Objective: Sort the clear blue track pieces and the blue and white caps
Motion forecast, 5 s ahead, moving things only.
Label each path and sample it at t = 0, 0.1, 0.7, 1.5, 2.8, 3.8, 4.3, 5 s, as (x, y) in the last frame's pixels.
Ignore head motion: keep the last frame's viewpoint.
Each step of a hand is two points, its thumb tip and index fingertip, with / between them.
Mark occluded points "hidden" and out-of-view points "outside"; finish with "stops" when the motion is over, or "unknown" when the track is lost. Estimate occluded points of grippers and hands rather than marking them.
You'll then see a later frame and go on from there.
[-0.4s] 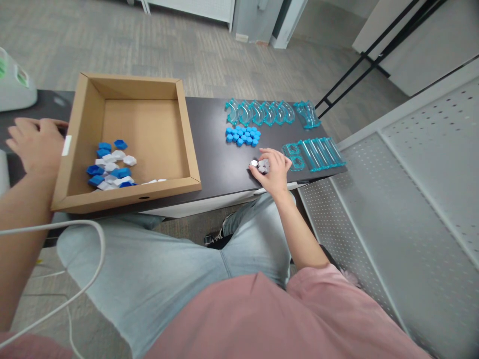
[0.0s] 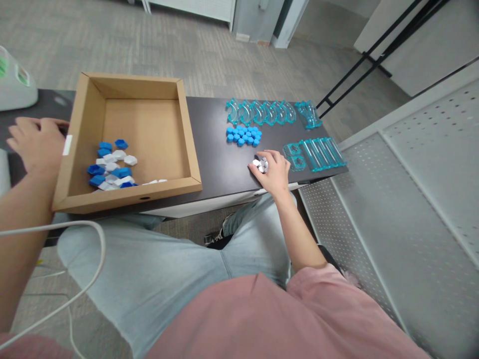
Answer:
pile of white caps: (262, 166) (261, 166) (232, 169) (236, 168) (246, 166) stops
white cap: (130, 160) (130, 160) (130, 160) (130, 160) (128, 143) (263, 159) (259, 161) (259, 161)
white cap: (119, 155) (119, 155) (119, 155) (119, 155) (119, 155) (119, 155) (119, 155) (110, 161)
left hand: (52, 129)/(49, 125) (53, 129)/(50, 123) (54, 128)/(53, 122) (57, 130)/(64, 125) (68, 130)/(71, 124) (56, 130)/(55, 125) (59, 131)/(58, 126) (68, 132)/(72, 125)
right hand: (251, 164)/(255, 155) (250, 164)/(254, 156) (224, 169)/(222, 162) (230, 166)/(229, 162) (126, 149)/(122, 145) (266, 153)/(261, 157) (264, 157)/(259, 155) (113, 153)/(107, 150)

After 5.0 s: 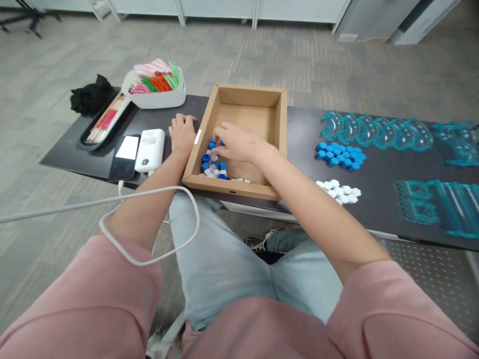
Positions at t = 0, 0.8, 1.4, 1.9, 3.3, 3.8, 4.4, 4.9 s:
white cap: (213, 153) (336, 136) (355, 209) (344, 209) hidden (346, 208) stops
blue cap: (223, 140) (223, 140) (223, 140) (223, 140) (235, 121) (302, 143) (365, 164) (364, 163)
left hand: (194, 126)/(196, 121) (195, 124)/(194, 120) (191, 122)/(189, 115) (187, 125)/(185, 118) (195, 125)/(194, 121) (196, 122)/(196, 117) (199, 122)/(196, 113) (196, 126)/(195, 121)
right hand: (218, 148)/(215, 144) (333, 132)/(343, 126) (354, 212)/(360, 215) (344, 212)/(354, 216) (230, 125)/(230, 119) (385, 148)/(395, 156) (373, 167)/(376, 161) (375, 139)/(385, 129)

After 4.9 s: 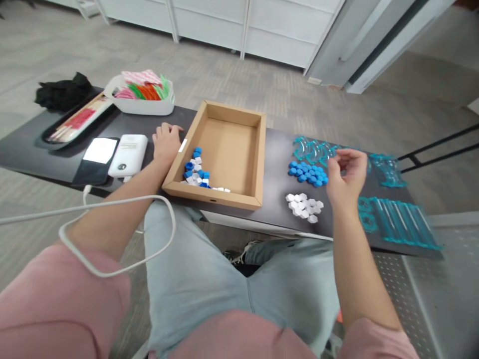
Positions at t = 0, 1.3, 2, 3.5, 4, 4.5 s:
blue cap: (198, 151) (275, 138) (354, 218) (354, 214) (335, 180) (330, 177)
right hand: (330, 162)/(337, 155) (283, 123)/(288, 128) (295, 221)/(293, 214) (341, 214)/(352, 207) (333, 186)/(329, 174) (334, 184)/(331, 166)

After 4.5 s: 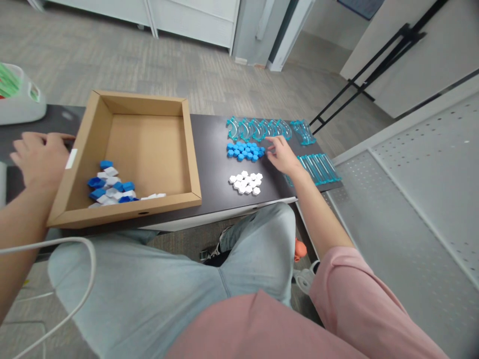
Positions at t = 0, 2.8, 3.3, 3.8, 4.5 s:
white cap: (111, 171) (257, 188) hidden hidden hidden
blue cap: hidden (132, 184) (132, 184) (134, 171) (264, 162)
left hand: (74, 138)/(78, 132) (59, 142)/(62, 136) (73, 142)/(73, 138) (74, 142)/(75, 138) (64, 143)/(69, 139)
right hand: (268, 155)/(262, 140) (256, 192)/(264, 177) (144, 182)/(133, 178) (142, 174)/(125, 169) (265, 167)/(264, 159)

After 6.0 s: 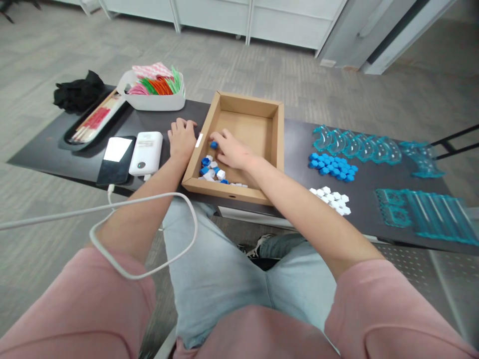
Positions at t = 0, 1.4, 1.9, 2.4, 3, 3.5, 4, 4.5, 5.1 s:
blue cap: (214, 145) (369, 156) (349, 163) hidden hidden hidden hidden hidden hidden
white cap: hidden hidden hidden hidden (213, 163) (337, 173) (350, 206) stops
right hand: (220, 153)/(210, 144) (363, 158)/(365, 155) (351, 159)/(351, 162) (347, 152)/(345, 153) (216, 169)/(214, 171) (335, 172)/(330, 169) (352, 205)/(354, 204) (356, 206)/(360, 204) (232, 174)/(220, 177)

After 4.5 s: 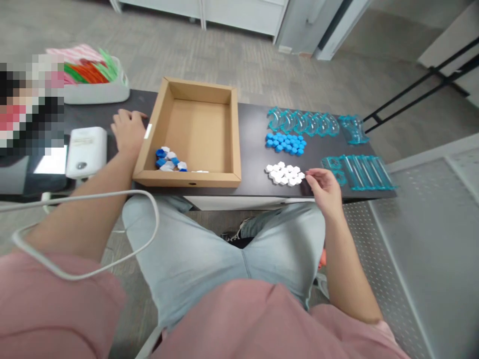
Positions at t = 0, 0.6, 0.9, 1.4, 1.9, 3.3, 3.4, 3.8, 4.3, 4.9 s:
white cap: (182, 166) (182, 166) (187, 162) (313, 149) (307, 167) hidden hidden hidden hidden hidden
white cap: hidden hidden hidden (170, 154) (170, 154) (170, 154) (170, 154) (170, 154) (174, 152) (312, 169)
right hand: (305, 174)/(310, 172) (190, 161)/(178, 166) (190, 163)/(183, 163) (303, 150)/(310, 148) (305, 166)/(311, 169) (270, 182)/(282, 161) (271, 181)/(284, 161) (230, 161)/(228, 150) (176, 156)/(171, 152) (309, 172)/(314, 168)

